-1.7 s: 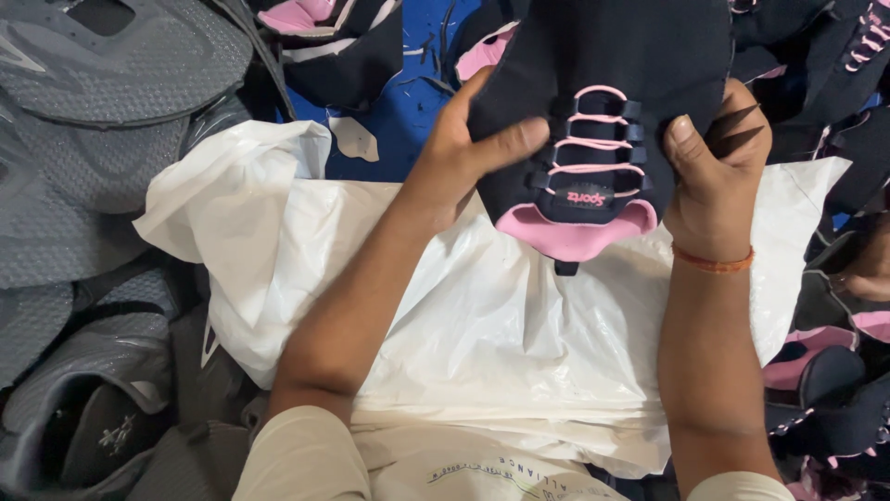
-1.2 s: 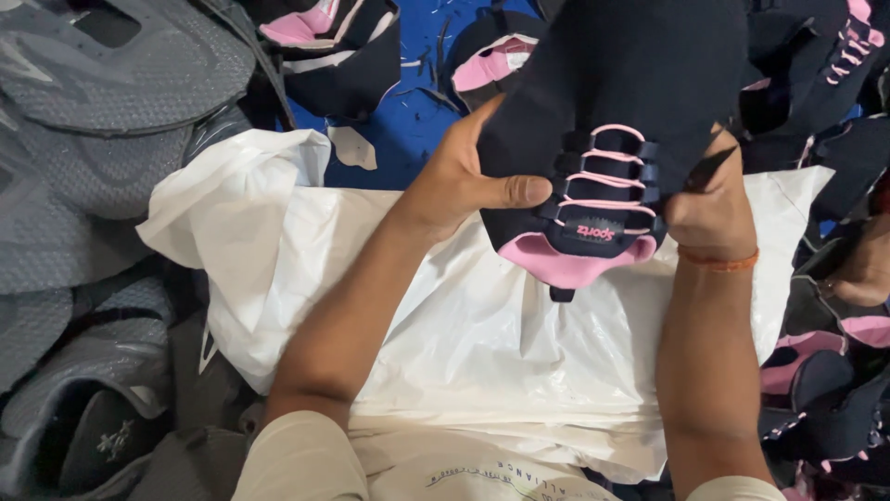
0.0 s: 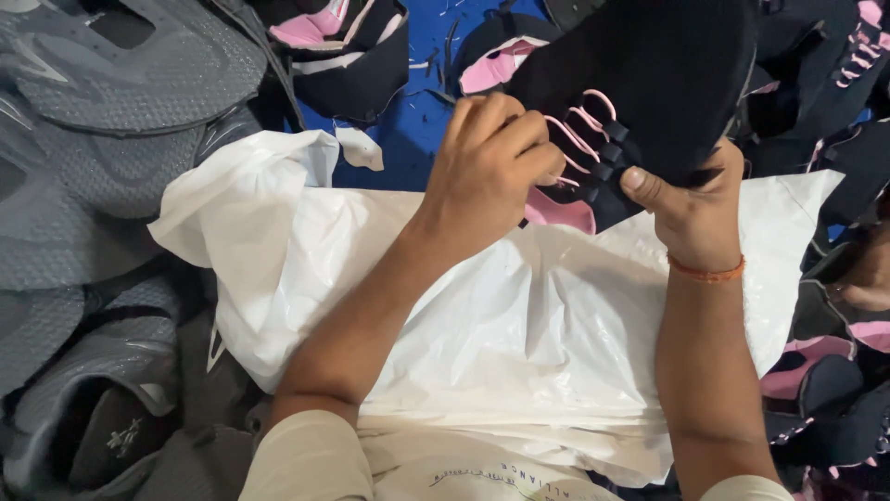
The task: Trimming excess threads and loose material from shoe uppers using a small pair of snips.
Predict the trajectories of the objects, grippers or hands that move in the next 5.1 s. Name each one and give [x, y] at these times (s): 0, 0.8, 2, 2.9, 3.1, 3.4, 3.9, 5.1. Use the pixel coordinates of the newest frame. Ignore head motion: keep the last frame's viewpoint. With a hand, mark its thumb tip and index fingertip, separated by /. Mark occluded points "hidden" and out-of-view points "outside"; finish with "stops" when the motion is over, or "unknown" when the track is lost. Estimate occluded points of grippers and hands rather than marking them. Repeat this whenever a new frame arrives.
navy shoe upper with pink laces: [633, 97] [658, 110] [617, 143] hidden hidden hidden hidden hidden
navy shoe upper with pink laces: [501, 56] [501, 56] [501, 56] [501, 56] [501, 56] [438, 124] [368, 52] [445, 81]
small metal snips with red handle: [706, 177] hidden hidden hidden hidden hidden hidden [624, 157]
left hand: [550, 166]/[545, 168] [550, 165]/[559, 151] [573, 210]/[577, 166] [514, 132]/[514, 128] [443, 104]/[438, 95] [425, 98]/[424, 95] [392, 63]/[459, 54] [476, 134]/[477, 91]
right hand: [621, 171]/[635, 151] [654, 187]/[672, 143] [633, 212]/[640, 154] outside [858, 235]/[865, 187] [549, 35]/[545, 38] [563, 184]/[572, 186] [580, 164]/[571, 136]

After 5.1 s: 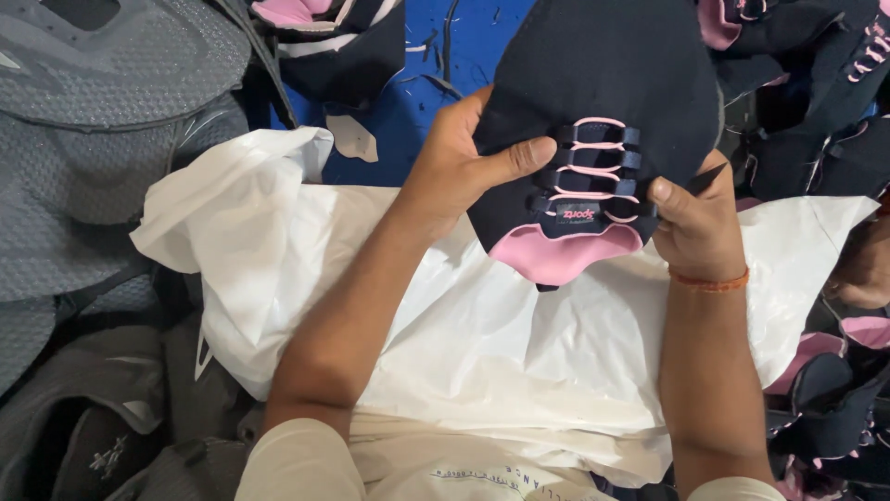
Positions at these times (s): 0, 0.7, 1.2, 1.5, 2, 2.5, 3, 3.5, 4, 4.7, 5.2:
navy shoe upper with pink laces: [598, 132] [599, 165] [686, 73] [624, 49] [594, 54] [603, 63] [606, 77] [605, 87] [602, 93] [607, 83] [610, 78]
small metal snips with red handle: [704, 180] [688, 168] [679, 160] [673, 156] [599, 165] [583, 169] [584, 174] [583, 180] [579, 176] [579, 163] [588, 156]
left hand: [550, 151]/[548, 99] [568, 159]/[585, 142] [578, 145]/[561, 152] [531, 104]/[530, 147] [524, 108]/[526, 143] [537, 131]/[535, 146] [538, 139]/[543, 159] [543, 153]/[542, 169] [541, 161]/[534, 175] [550, 153]/[543, 172] [548, 148]/[541, 169]
right hand: [653, 184]/[641, 150] [651, 175]/[634, 160] [683, 146]/[698, 117] [632, 135]/[667, 91] [576, 175]/[600, 130] [559, 178]/[595, 153] [561, 184]/[595, 163] [558, 187]/[592, 165] [561, 188]/[583, 166] [564, 177]/[595, 159] [576, 162]/[602, 152]

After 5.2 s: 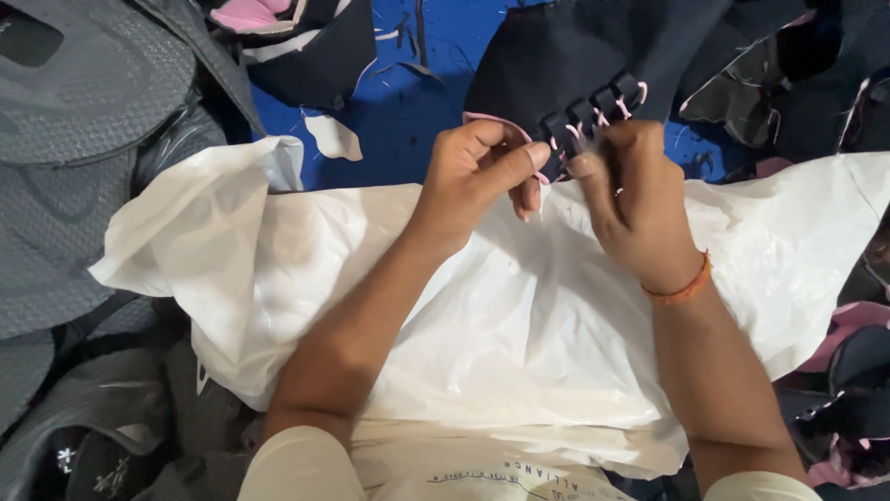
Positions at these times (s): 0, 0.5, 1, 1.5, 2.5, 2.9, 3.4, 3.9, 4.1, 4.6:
navy shoe upper with pink laces: [591, 77] [585, 82] [592, 84] [594, 88] [605, 99] [614, 95] [700, 116] outside outside outside
small metal snips with red handle: [595, 150] [583, 175] [573, 168] [577, 168] [758, 110] [763, 113] [805, 128] [690, 144] [702, 127] [746, 125]
left hand: [539, 151]/[535, 174] [528, 143]/[534, 164] [530, 145]/[536, 167] [532, 143]/[538, 160] [518, 115]/[537, 140] [520, 121]/[527, 117] [528, 78]/[483, 18] outside outside outside
right hand: [582, 158]/[612, 145] [558, 189]/[597, 157] [558, 185]/[585, 159] [554, 182]/[591, 155] [687, 102]/[686, 125] [693, 101]/[692, 127] [780, 87]/[744, 98] [653, 128]/[648, 124] [656, 122]/[657, 110] [735, 98]/[697, 102]

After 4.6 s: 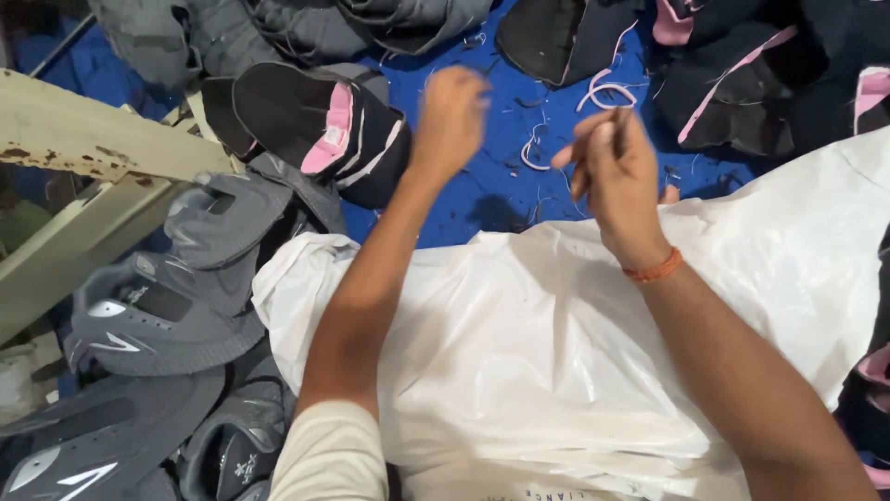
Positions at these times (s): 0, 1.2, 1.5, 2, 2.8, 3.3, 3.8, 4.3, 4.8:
navy shoe upper with pink laces and a loose white thread: [567, 36] [571, 138] [583, 121] [525, 99] [526, 183] [528, 185] [539, 181] [541, 182] [585, 139]
small metal snips with red handle: [619, 139] [678, 134] [652, 131] [625, 137] [619, 141] [621, 145] [639, 141] [646, 146] [695, 139]
left hand: [481, 104]/[482, 87] [646, 143]/[612, 148] [627, 127]/[620, 136] [476, 114]/[478, 80] [448, 232]/[464, 203] [458, 232]/[473, 201] [457, 236]/[472, 210] [459, 242]/[477, 220] [453, 203]/[428, 178]
right hand: [594, 124]/[576, 135] [648, 113]/[640, 123] [623, 122]/[616, 128] [587, 180]/[581, 145] [583, 159]/[583, 127] [573, 154]/[580, 105] [597, 154]/[608, 115] [600, 154]/[612, 109] [632, 132]/[651, 110]

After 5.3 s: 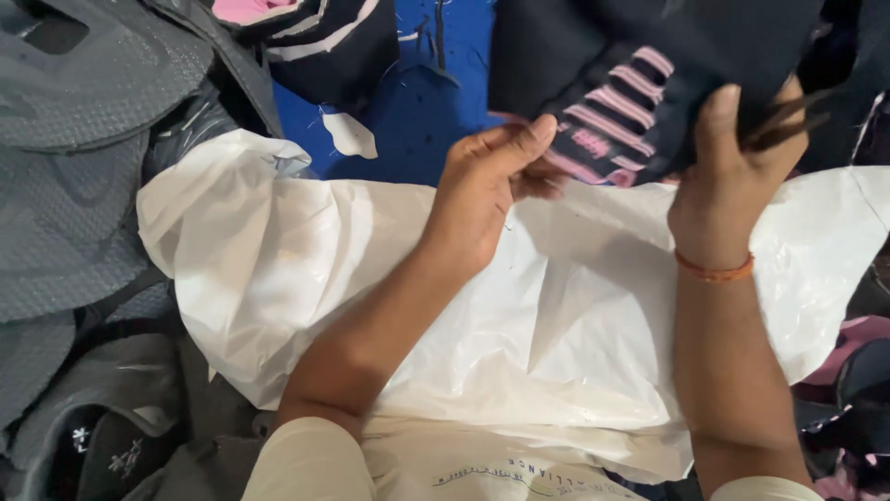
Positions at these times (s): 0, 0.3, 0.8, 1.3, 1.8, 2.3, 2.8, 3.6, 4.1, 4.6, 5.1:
navy shoe upper with pink laces and a loose white thread: [640, 81] [659, 80] [628, 60] [613, 24] [609, 39] [598, 44] [615, 44] [627, 29] [627, 25] [623, 30] [610, 33]
small metal snips with red handle: [779, 122] [793, 123] [742, 124] [592, 133] [587, 134] [590, 136] [596, 140] [598, 137] [648, 140] [596, 148] [597, 148]
left hand: [535, 126]/[550, 149] [524, 118]/[538, 120] [540, 125]/[542, 138] [534, 110]/[548, 124] [533, 120]/[546, 129] [536, 112]/[540, 135] [544, 121]/[545, 138] [538, 119]/[547, 145] [529, 115]/[535, 149] [536, 117]/[540, 156] [540, 118]/[545, 143]
right hand: [728, 88]/[758, 53] [716, 96]/[755, 83] [691, 108]/[729, 85] [590, 151]/[608, 115] [574, 151]/[596, 114] [575, 152]/[598, 123] [578, 157]/[604, 129] [575, 152]/[620, 131] [634, 157]/[653, 145] [579, 168]/[616, 143] [581, 165]/[607, 149]

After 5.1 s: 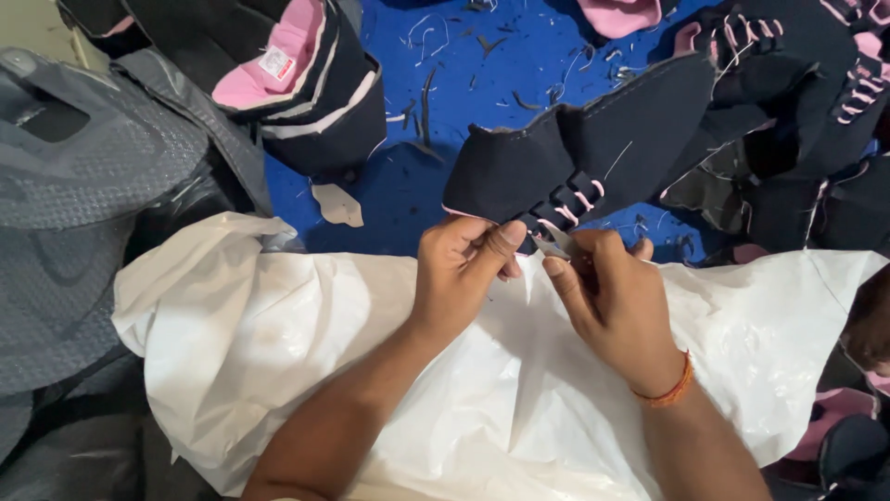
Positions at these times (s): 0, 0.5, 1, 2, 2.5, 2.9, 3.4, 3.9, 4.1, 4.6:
navy shoe upper with pink laces and a loose white thread: [581, 156] [589, 160] [595, 156] [591, 156] [596, 167] [596, 185] [590, 180] [605, 178] [600, 186] [569, 212]
small metal snips with red handle: [567, 250] [579, 254] [582, 245] [577, 244] [570, 243] [569, 248] [592, 235] [724, 222] [698, 229] [671, 226]
left hand: [515, 228]/[519, 246] [520, 228]/[521, 258] [527, 229]/[529, 255] [523, 210]/[520, 243] [522, 214]/[524, 246] [528, 217]/[527, 251] [516, 206]/[518, 243] [492, 191]/[491, 212] [544, 228]/[535, 207] [490, 183]/[490, 186]
right hand: [552, 266]/[577, 251] [558, 270]/[581, 259] [561, 260]/[591, 247] [558, 256]/[597, 234] [551, 258]/[585, 235] [561, 260]/[583, 251] [587, 248]/[600, 244] [652, 217]/[662, 193] [628, 219]/[638, 203] [604, 229]/[611, 186]

